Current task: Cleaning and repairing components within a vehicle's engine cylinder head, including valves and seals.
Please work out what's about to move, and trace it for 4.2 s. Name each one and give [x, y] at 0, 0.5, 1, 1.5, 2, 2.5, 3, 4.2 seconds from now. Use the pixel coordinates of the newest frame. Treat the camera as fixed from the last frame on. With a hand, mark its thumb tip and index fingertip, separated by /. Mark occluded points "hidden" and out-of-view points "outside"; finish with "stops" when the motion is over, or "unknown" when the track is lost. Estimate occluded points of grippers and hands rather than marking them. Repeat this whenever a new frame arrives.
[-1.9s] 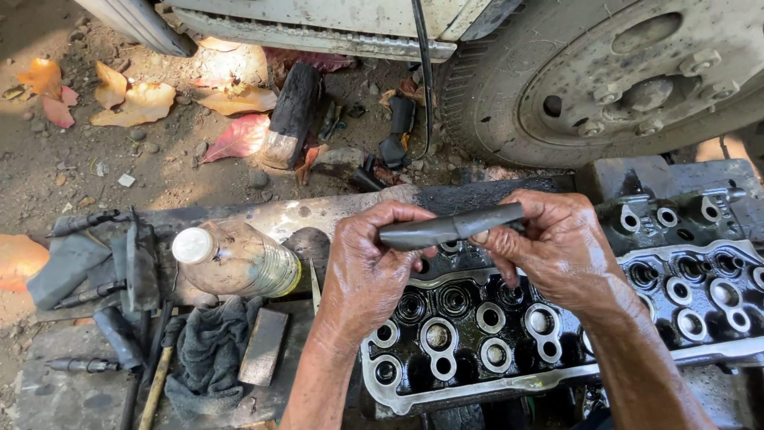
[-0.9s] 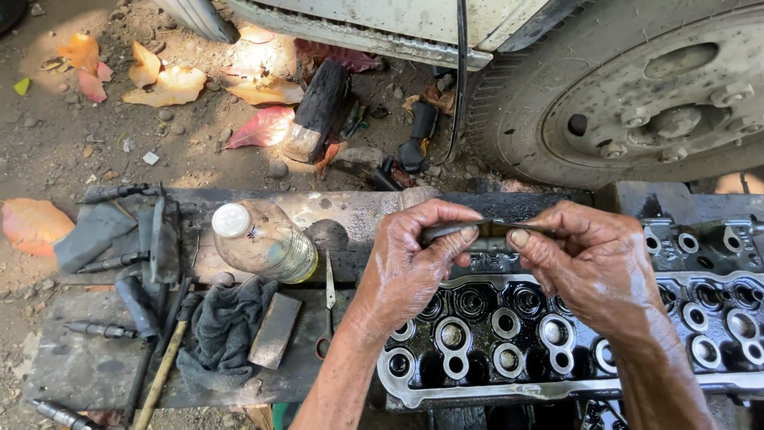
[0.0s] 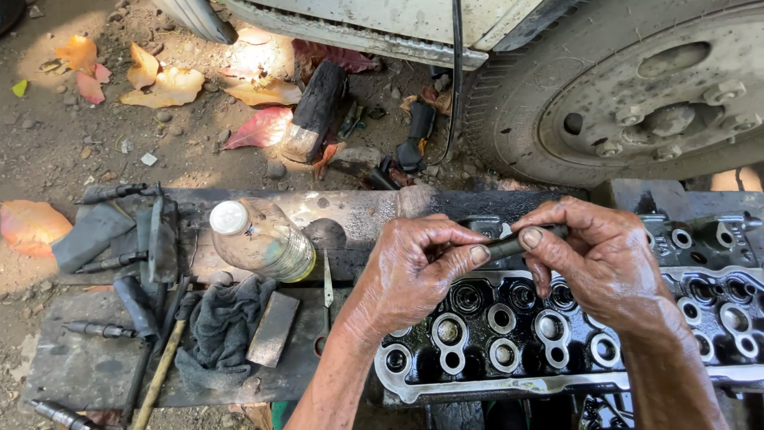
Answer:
rolled dark sandpaper: [501, 246] [496, 229] [489, 216] [452, 238] [452, 241] [446, 245] [448, 254] hidden
left hand: [482, 263]/[487, 251] [474, 257]/[487, 230] [448, 242]/[462, 233] [426, 252]/[448, 238] [434, 260]/[445, 238] [431, 250]/[442, 252] [436, 241]/[449, 241] [438, 251]/[435, 243]
right hand: [527, 242]/[517, 231] [497, 236]/[506, 236] [466, 229]/[478, 234] [445, 246]/[445, 246] [469, 257]/[462, 231] [455, 259]/[455, 262] [461, 250]/[455, 246] [450, 263]/[437, 238]

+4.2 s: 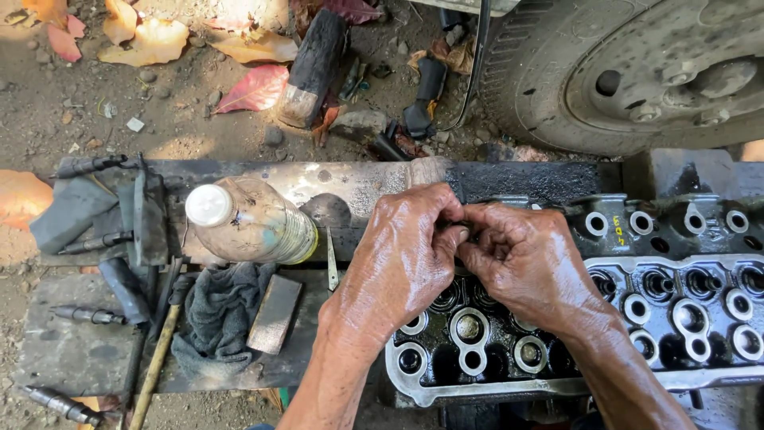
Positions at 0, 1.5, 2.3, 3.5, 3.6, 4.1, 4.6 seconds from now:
rolled dark sandpaper: hidden [467, 229] [386, 224] [473, 232] [473, 231] [474, 226] hidden
left hand: [453, 236]/[449, 228] [449, 230]/[456, 238] [383, 261]/[407, 229] [443, 238]/[448, 244] [463, 223]/[472, 216] [446, 225]/[454, 233] [457, 234]/[457, 252]
right hand: [464, 248]/[449, 220] [462, 239]/[455, 228] [396, 246]/[397, 234] [469, 246]/[467, 243] [477, 230]/[472, 220] [465, 238]/[459, 234] [464, 241]/[465, 247]

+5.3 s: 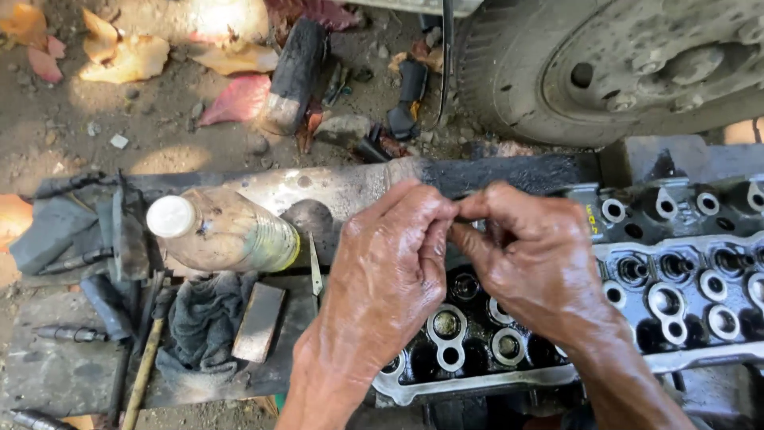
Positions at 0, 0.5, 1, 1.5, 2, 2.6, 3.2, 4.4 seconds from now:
left hand: [436, 226]/[442, 225] [426, 240]/[435, 242] [431, 238]/[436, 235] [427, 239]/[427, 242] [423, 241]/[436, 249] [428, 243]/[433, 250] [423, 248]/[430, 252] [220, 291]/[184, 228]
right hand: [445, 238]/[453, 233] [445, 247]/[453, 251] [443, 244]/[449, 240] [447, 244]/[449, 244] [443, 249]/[445, 251] [451, 257]/[458, 258] [447, 256]/[455, 259] [453, 247]/[460, 246]

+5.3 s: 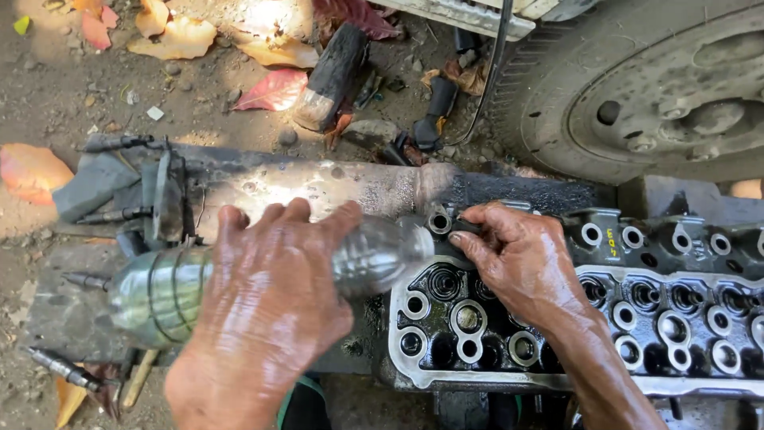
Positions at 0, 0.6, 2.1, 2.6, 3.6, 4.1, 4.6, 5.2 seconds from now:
rolled dark sandpaper: [470, 227] [465, 227] [482, 220] [482, 226] [473, 241] [473, 229] [463, 227] [451, 224]
clear plastic bottle with white cap: [265, 277] [251, 271] [237, 195] [219, 199] stops
left hand: [322, 311]/[354, 210] [340, 273]/[354, 218] [243, 205]/[197, 131] [373, 220]/[365, 149] [413, 239]/[408, 233] [417, 248]/[413, 220] [354, 245]/[321, 240] [359, 237]/[336, 232]
right hand: [462, 239]/[464, 224] [463, 234]/[463, 210] [475, 221]/[480, 204] [473, 234]/[473, 217] [461, 250]/[460, 230] [470, 227]/[472, 219] [456, 236]/[450, 215] [454, 234]/[454, 211]

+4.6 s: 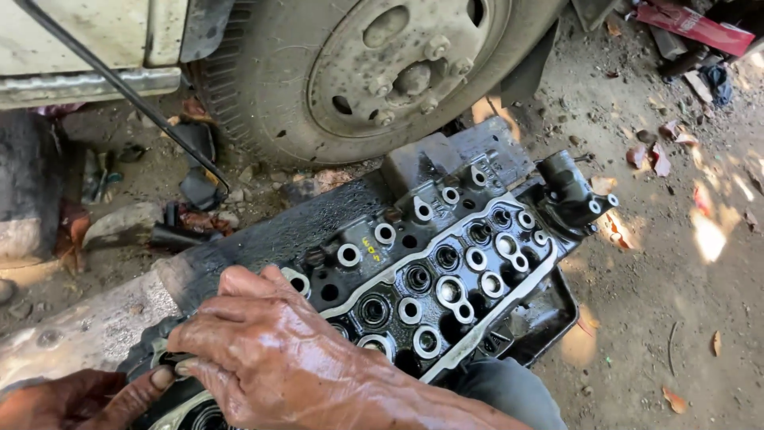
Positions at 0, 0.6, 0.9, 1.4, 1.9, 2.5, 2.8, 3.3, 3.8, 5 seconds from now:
rolled dark sandpaper: [204, 354] [191, 357] [197, 359] [213, 345] [234, 330] [231, 340] [235, 339] [237, 337] [227, 344] [226, 347]
left hand: [158, 382]/[113, 400] [156, 373]/[126, 382] [155, 370]/[132, 381] [181, 366]/[147, 409] [208, 358]/[155, 401] [211, 353]/[160, 392] [213, 348]/[165, 389] [210, 345]/[166, 378] [207, 343]/[162, 371] [209, 349]/[163, 383]
right hand: [200, 369]/[177, 353] [203, 362]/[186, 340] [211, 369]/[196, 350] [208, 357]/[195, 341] [230, 343]/[224, 322] [226, 349]/[226, 329] [233, 341]/[228, 322] [237, 357]/[230, 339] [226, 355]/[220, 336] [231, 359]/[224, 348]

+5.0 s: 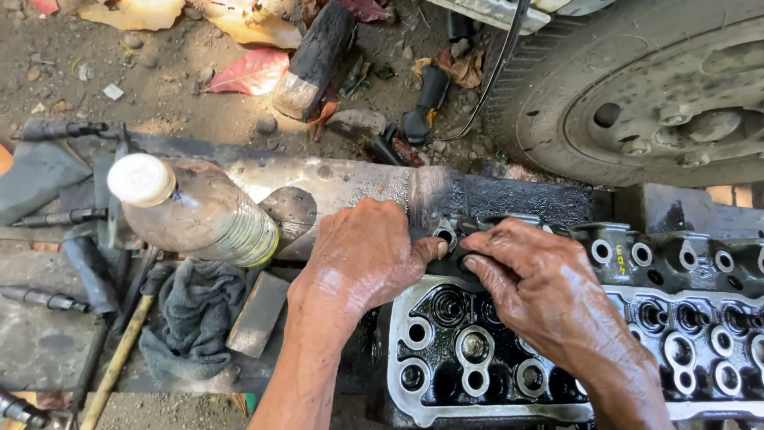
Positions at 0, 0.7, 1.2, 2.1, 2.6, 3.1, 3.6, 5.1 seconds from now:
rolled dark sandpaper: [468, 254] [483, 255] [489, 250] [488, 242] [486, 245] [487, 242] [493, 246] [486, 246]
right hand: [470, 266]/[464, 254] [475, 260]/[474, 248] [456, 251]/[485, 242] [476, 262]/[481, 228] [493, 252]/[489, 233] [495, 250]/[489, 231] [510, 241]/[508, 220] [498, 250]/[492, 233]

